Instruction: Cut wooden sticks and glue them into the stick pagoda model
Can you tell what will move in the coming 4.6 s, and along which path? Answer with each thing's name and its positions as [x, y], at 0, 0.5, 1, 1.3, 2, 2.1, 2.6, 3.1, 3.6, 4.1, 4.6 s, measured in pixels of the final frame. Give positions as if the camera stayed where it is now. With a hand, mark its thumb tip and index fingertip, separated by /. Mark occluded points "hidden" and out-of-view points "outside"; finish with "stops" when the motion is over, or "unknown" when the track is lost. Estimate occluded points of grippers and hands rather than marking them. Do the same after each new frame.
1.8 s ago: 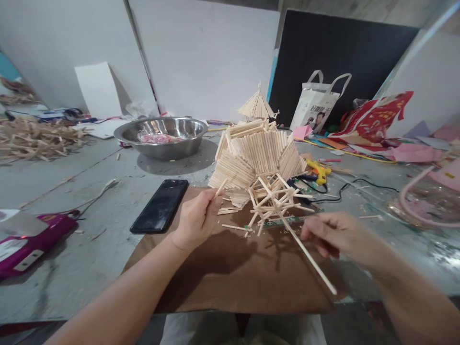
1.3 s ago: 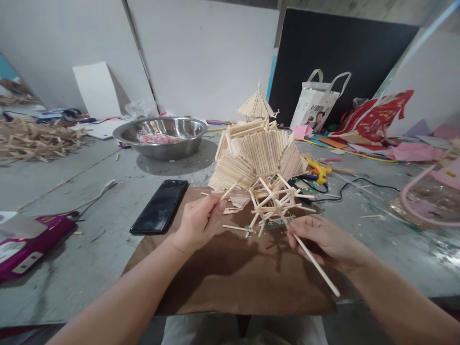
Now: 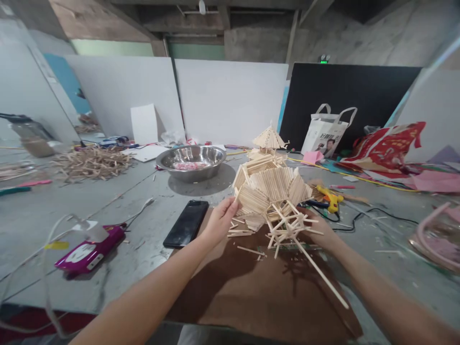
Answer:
wooden stick pagoda model with unfinished top: [273, 199] [258, 178] [253, 170] [254, 172] [253, 185] stops
short wooden stick: [236, 196] [223, 168] [225, 159] [225, 158] [218, 150] [223, 145] [245, 151] [246, 154] [242, 157] stops
left hand: [237, 203]/[241, 210] [229, 171]/[228, 179] [229, 162]/[228, 169] [227, 162]/[227, 167] [219, 155]/[220, 159] [225, 150]/[227, 151] [246, 151]/[246, 159] [244, 155]/[239, 166] [233, 166]/[238, 162] [239, 165]/[240, 162] [239, 162]/[241, 164]
right hand: [292, 227]/[289, 214] [279, 184]/[276, 184] [277, 161]/[268, 164] [280, 153]/[264, 157] [281, 173]/[275, 175] [282, 172]/[276, 173] [274, 154]/[270, 157] [255, 153]/[249, 150] [253, 154]/[249, 157] stops

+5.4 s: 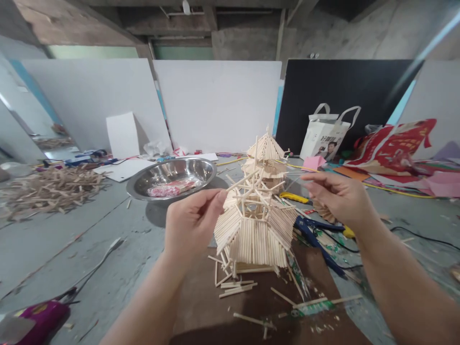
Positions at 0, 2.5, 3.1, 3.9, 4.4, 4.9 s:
short wooden stick: [234, 185] [216, 189] [210, 180] [218, 176] [224, 183] [228, 180]
yellow hot glue gun: [348, 231] hidden [364, 163] [298, 168] [285, 176] [299, 156]
left hand: [223, 198]/[229, 199] [219, 195]/[220, 195] [213, 188]/[213, 198] [218, 193]/[223, 188] [219, 198]/[228, 189] [222, 200]/[232, 191]

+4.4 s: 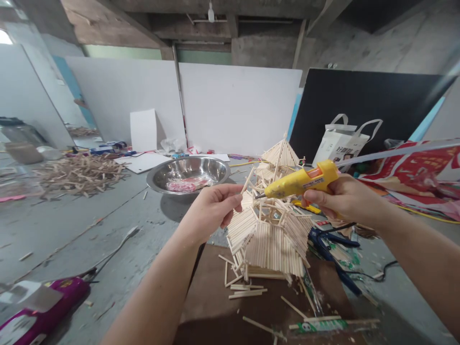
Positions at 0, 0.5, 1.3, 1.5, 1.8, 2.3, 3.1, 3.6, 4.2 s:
short wooden stick: [247, 182] [252, 180] [256, 183] stops
yellow hot glue gun: [306, 182] [325, 163] [324, 166] stops
left hand: [242, 197]/[249, 189] [246, 198]/[255, 191] [248, 202]/[257, 198] stops
right hand: [304, 196]/[307, 205] [319, 170]/[315, 186] [320, 172]/[314, 191] [320, 171]/[315, 190] [320, 171]/[315, 192] [321, 171]/[317, 193] [321, 173]/[317, 190] [321, 173]/[317, 190] [320, 177]/[317, 196]

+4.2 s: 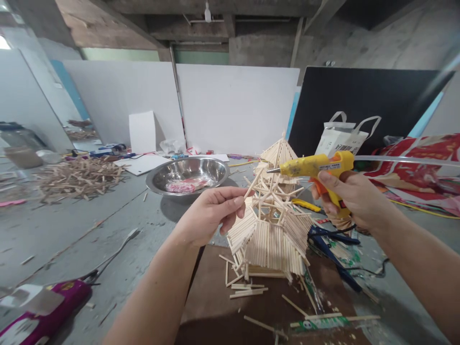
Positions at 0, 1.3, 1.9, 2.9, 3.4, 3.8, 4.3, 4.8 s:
short wooden stick: [252, 183] [249, 182] [249, 182] [251, 186] [256, 184] [258, 186] stops
yellow hot glue gun: [323, 168] [302, 184] [302, 184] [338, 179] [356, 212] [361, 213] [373, 216] [373, 216]
right hand: [318, 176]/[316, 195] [298, 195]/[310, 212] [299, 195]/[311, 213] [328, 186]/[322, 197] [353, 205]/[355, 217] unknown

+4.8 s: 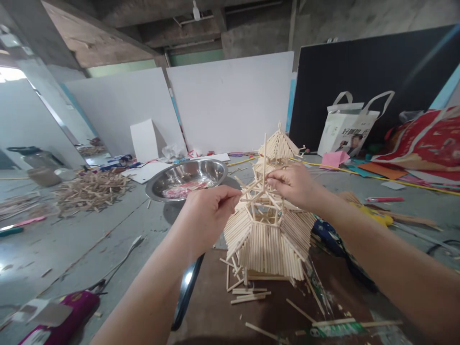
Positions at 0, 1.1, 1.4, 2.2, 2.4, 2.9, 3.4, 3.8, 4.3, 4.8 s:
left hand: [234, 199]/[243, 200] [236, 201]/[243, 205] [237, 200]/[243, 204] [241, 197]/[246, 202] [241, 197]/[246, 202] [240, 197]/[246, 203] [241, 197]/[248, 201] [242, 199]/[249, 203] [239, 197]/[245, 205] [241, 196]/[240, 213]

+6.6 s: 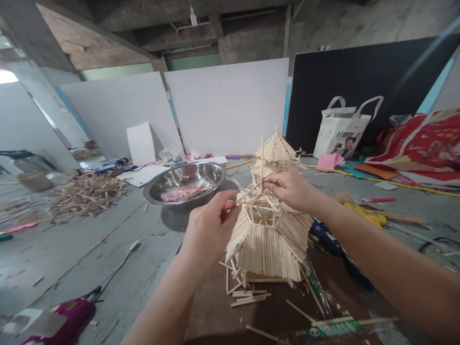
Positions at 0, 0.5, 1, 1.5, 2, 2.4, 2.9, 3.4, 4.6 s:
left hand: [237, 208]/[237, 196] [239, 208]/[241, 198] [239, 207]/[242, 200] [239, 207]/[242, 202] [240, 207]/[242, 201] [233, 213]/[229, 195] [255, 226]/[246, 216] [252, 217]/[248, 219] [246, 206]/[244, 202]
right hand: [266, 186]/[262, 194] [266, 184]/[262, 192] [266, 185]/[262, 193] [266, 185]/[261, 192] [266, 186]/[261, 192] [293, 178]/[286, 175] [282, 213]/[276, 204] [275, 210]/[267, 211] [271, 182]/[272, 185]

